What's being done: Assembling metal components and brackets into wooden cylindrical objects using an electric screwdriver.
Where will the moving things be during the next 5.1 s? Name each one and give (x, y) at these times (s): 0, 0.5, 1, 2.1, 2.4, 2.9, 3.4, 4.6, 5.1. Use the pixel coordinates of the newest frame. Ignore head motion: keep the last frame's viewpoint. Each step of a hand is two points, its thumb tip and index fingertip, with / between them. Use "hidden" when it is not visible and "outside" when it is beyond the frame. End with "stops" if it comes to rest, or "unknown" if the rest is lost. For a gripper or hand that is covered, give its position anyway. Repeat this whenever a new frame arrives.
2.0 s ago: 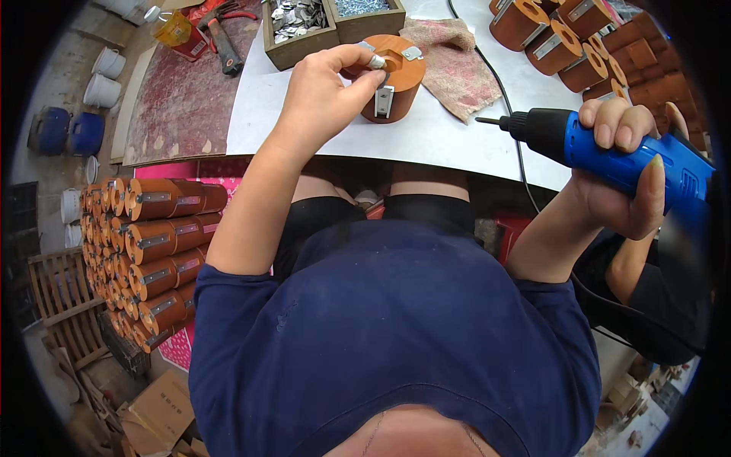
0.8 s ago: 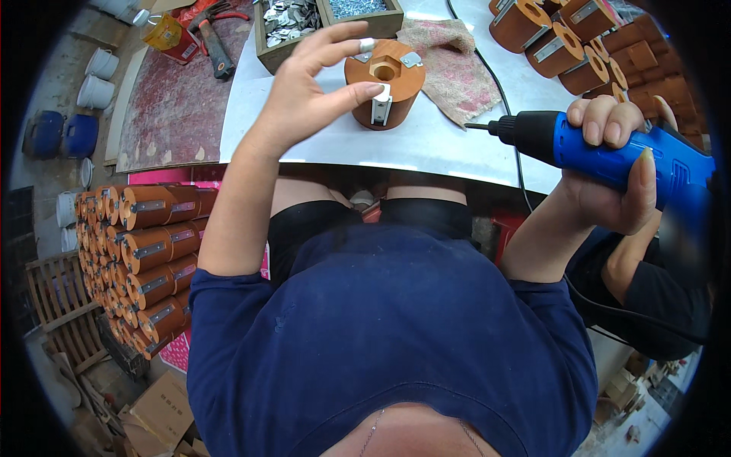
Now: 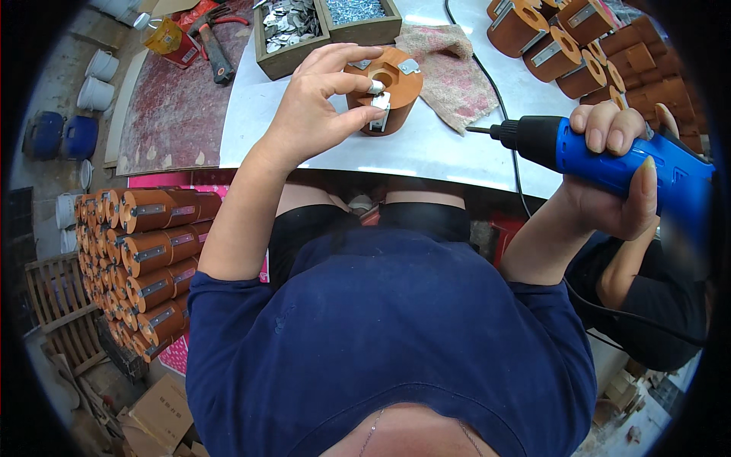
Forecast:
blue electric screwdriver: (605, 158) (609, 167) (662, 206) (676, 228) (677, 243) (675, 238) (673, 218) (670, 265) (675, 256)
small screw: hidden hidden hidden hidden hidden hidden (458, 95) (461, 156) (449, 164)
left hand: (374, 112)/(378, 89) (375, 113)/(375, 90) outside (353, 8)/(361, 8) (355, 6)/(359, 7) (362, 4)/outside (445, 83)/(447, 93) (455, 143)/(453, 169) (444, 165)/(450, 154)
right hand: (647, 196)/(663, 96) (650, 197)/(664, 107) (656, 213)/(681, 134) (657, 216)/(684, 157) (663, 235)/(692, 175) (668, 236)/(693, 175) unknown

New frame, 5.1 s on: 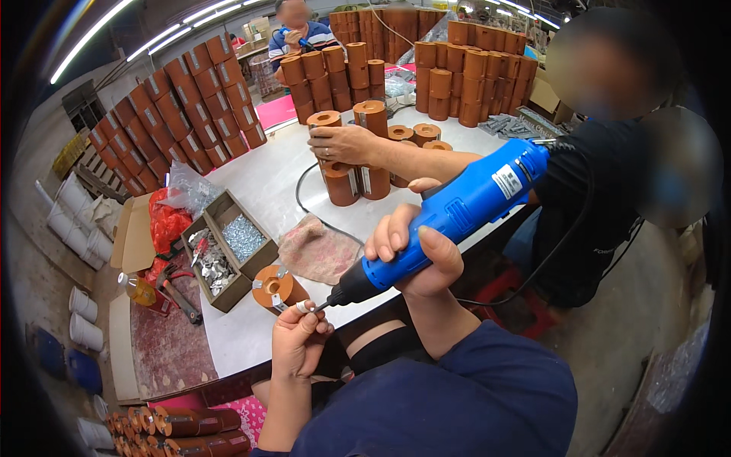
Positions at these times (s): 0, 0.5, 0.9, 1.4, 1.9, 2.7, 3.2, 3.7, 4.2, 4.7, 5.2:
blue electric screwdriver: (443, 219) (434, 219) (429, 235) (332, 249) (241, 291) (249, 281) (244, 287) (244, 275) (238, 270) (240, 253) (240, 249)
small screw: (313, 311) (316, 313) (331, 327) (312, 315) (270, 288) (277, 285) (250, 312) (251, 312) hidden hidden hidden
left hand: (311, 313)/(310, 306) (310, 316)/(316, 312) (325, 328)/(328, 326) (316, 321)/(304, 323) (268, 292)/(267, 293) (274, 292)/(274, 284) (286, 297)/(276, 287) (286, 296)/(276, 289) (288, 298)/(276, 290) (294, 306)/(279, 290) (302, 310)/(286, 283)
right hand: (427, 233)/(418, 176) (414, 247)/(396, 178) (399, 289)/(379, 204) (347, 239)/(303, 237) (204, 258)/(207, 238) (213, 247)/(219, 229) (208, 256)/(215, 242) (212, 249)/(214, 224) (211, 252)/(210, 225) (213, 253)/(213, 213) (218, 265)/(206, 221)

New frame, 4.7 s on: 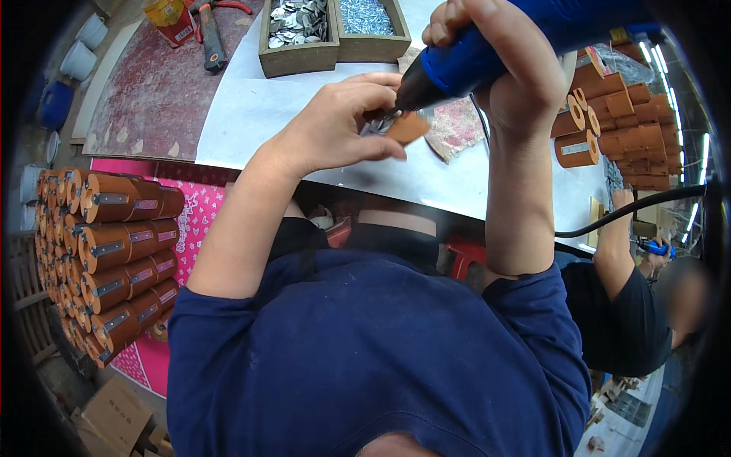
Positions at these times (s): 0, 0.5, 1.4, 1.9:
blue electric screwdriver: (497, 43) (505, 40) (631, 193) (603, 136)
wooden cylinder with metal brackets: (395, 123) (406, 122) (399, 112) (141, 321)
left hand: (397, 145)/(395, 110) (404, 158)/(417, 112) (409, 151)/(407, 113) (161, 315)/(136, 319)
right hand: outside (436, 10)/outside (650, 204)/(641, 170) (622, 136)/(612, 99)

